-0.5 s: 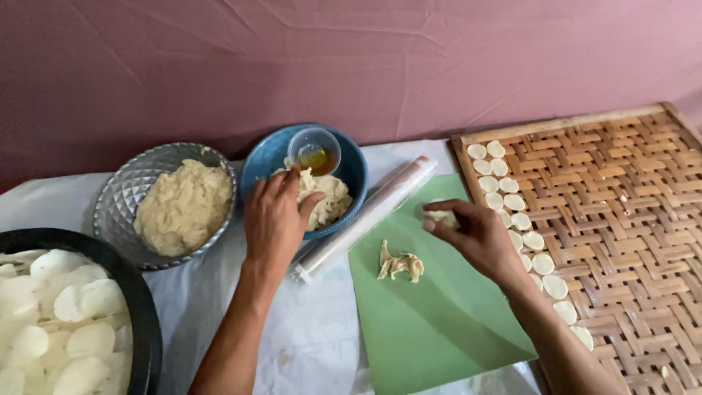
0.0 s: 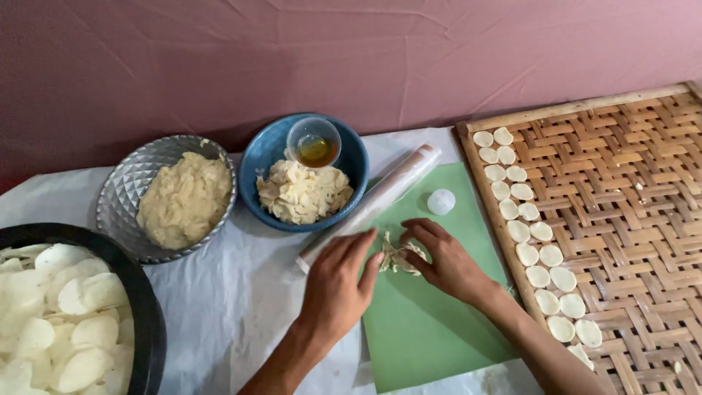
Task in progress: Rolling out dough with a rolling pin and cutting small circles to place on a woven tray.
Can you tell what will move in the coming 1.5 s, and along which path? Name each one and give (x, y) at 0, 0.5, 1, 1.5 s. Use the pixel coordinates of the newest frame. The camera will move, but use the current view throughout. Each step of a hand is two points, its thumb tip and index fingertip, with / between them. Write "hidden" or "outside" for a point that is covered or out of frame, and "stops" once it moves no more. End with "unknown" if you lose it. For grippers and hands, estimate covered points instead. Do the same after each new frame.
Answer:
small piece of dough: (399, 258) (409, 271) (416, 270) (415, 273)
left hand: (378, 258)/(373, 232) (376, 273)/(378, 254) (404, 276)/(409, 263) (381, 272)/(401, 259)
right hand: (406, 257)/(403, 244) (411, 297)/(400, 259) (434, 285)/(425, 268) (438, 295)/(429, 267)

